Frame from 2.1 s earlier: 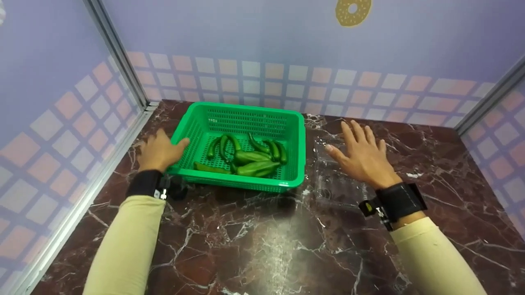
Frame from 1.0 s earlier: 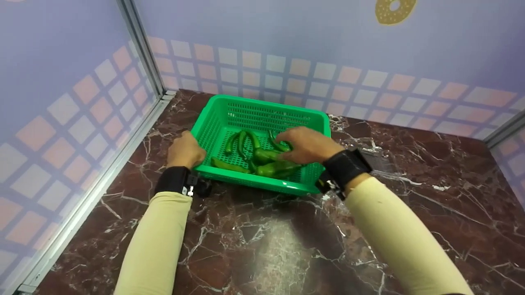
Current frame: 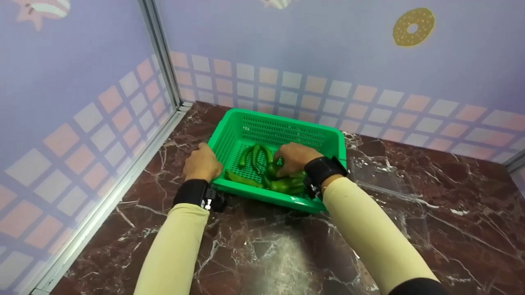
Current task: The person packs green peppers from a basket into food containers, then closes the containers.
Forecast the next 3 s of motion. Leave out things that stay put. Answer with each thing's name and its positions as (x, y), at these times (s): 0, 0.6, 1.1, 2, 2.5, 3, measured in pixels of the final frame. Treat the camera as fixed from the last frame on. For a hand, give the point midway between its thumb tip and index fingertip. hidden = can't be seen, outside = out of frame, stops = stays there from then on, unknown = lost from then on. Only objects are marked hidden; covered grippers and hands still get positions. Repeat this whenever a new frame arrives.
large green pepper: hidden (272, 173) (273, 172) (285, 166) (289, 163) (294, 163)

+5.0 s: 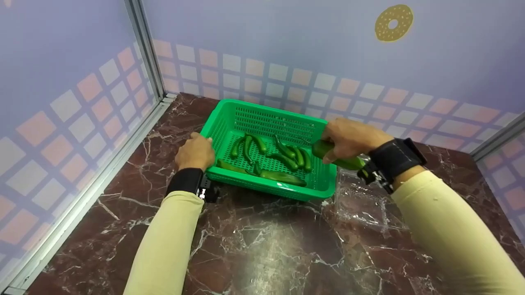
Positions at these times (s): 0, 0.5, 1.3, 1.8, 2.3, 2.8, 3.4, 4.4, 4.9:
large green pepper: (337, 156) (352, 159) (370, 163) (379, 166) (389, 171) (390, 175) (393, 180) (386, 189) (382, 193)
right hand: (325, 157) (340, 160) (352, 165) (361, 167) (370, 171) (374, 176) (373, 179) (370, 186) (365, 191)

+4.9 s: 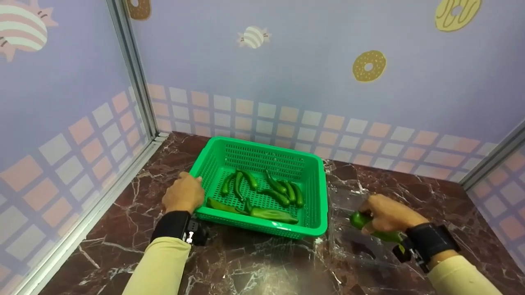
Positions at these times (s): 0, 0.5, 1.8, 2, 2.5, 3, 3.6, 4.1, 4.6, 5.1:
large green pepper: (375, 228) (374, 231) (363, 238) (361, 239) (359, 240) (355, 239) (351, 237) (348, 240) (325, 243) (325, 243)
right hand: (358, 226) (356, 229) (353, 231) (354, 233) (355, 234) (358, 232) (355, 231) (351, 232) (347, 212) (284, 192)

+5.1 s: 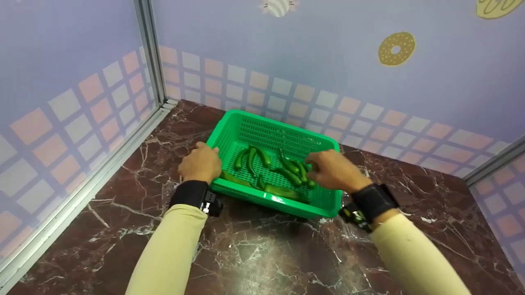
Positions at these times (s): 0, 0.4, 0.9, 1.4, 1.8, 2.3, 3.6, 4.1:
thin dark green pepper: (290, 165) (290, 165) (286, 164) (286, 162) (286, 164) (286, 163) (302, 160) (327, 162)
right hand: (302, 170) (286, 181) (283, 169) (284, 171) (285, 174) (290, 170) (296, 158) (320, 160)

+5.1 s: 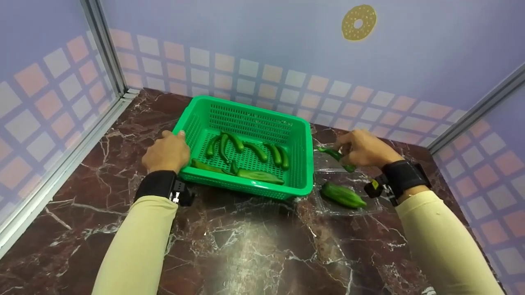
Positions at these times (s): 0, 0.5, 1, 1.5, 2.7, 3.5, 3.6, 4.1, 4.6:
thin dark green pepper: (338, 157) (346, 166) (348, 174) (344, 177) (342, 184) (346, 189) stops
right hand: (334, 157) (342, 164) (346, 171) (346, 175) stops

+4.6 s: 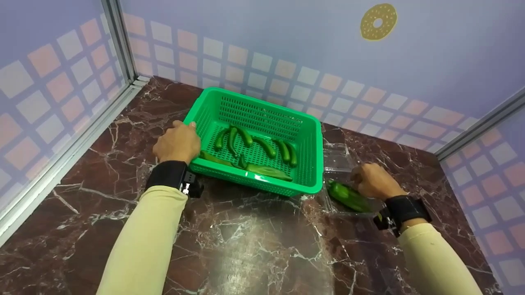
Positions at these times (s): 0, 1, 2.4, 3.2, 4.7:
large light green pepper: (267, 172) (267, 172) (258, 164) (256, 163) (266, 138)
right hand: (353, 180) (322, 124) (248, 158) (245, 156) (255, 136)

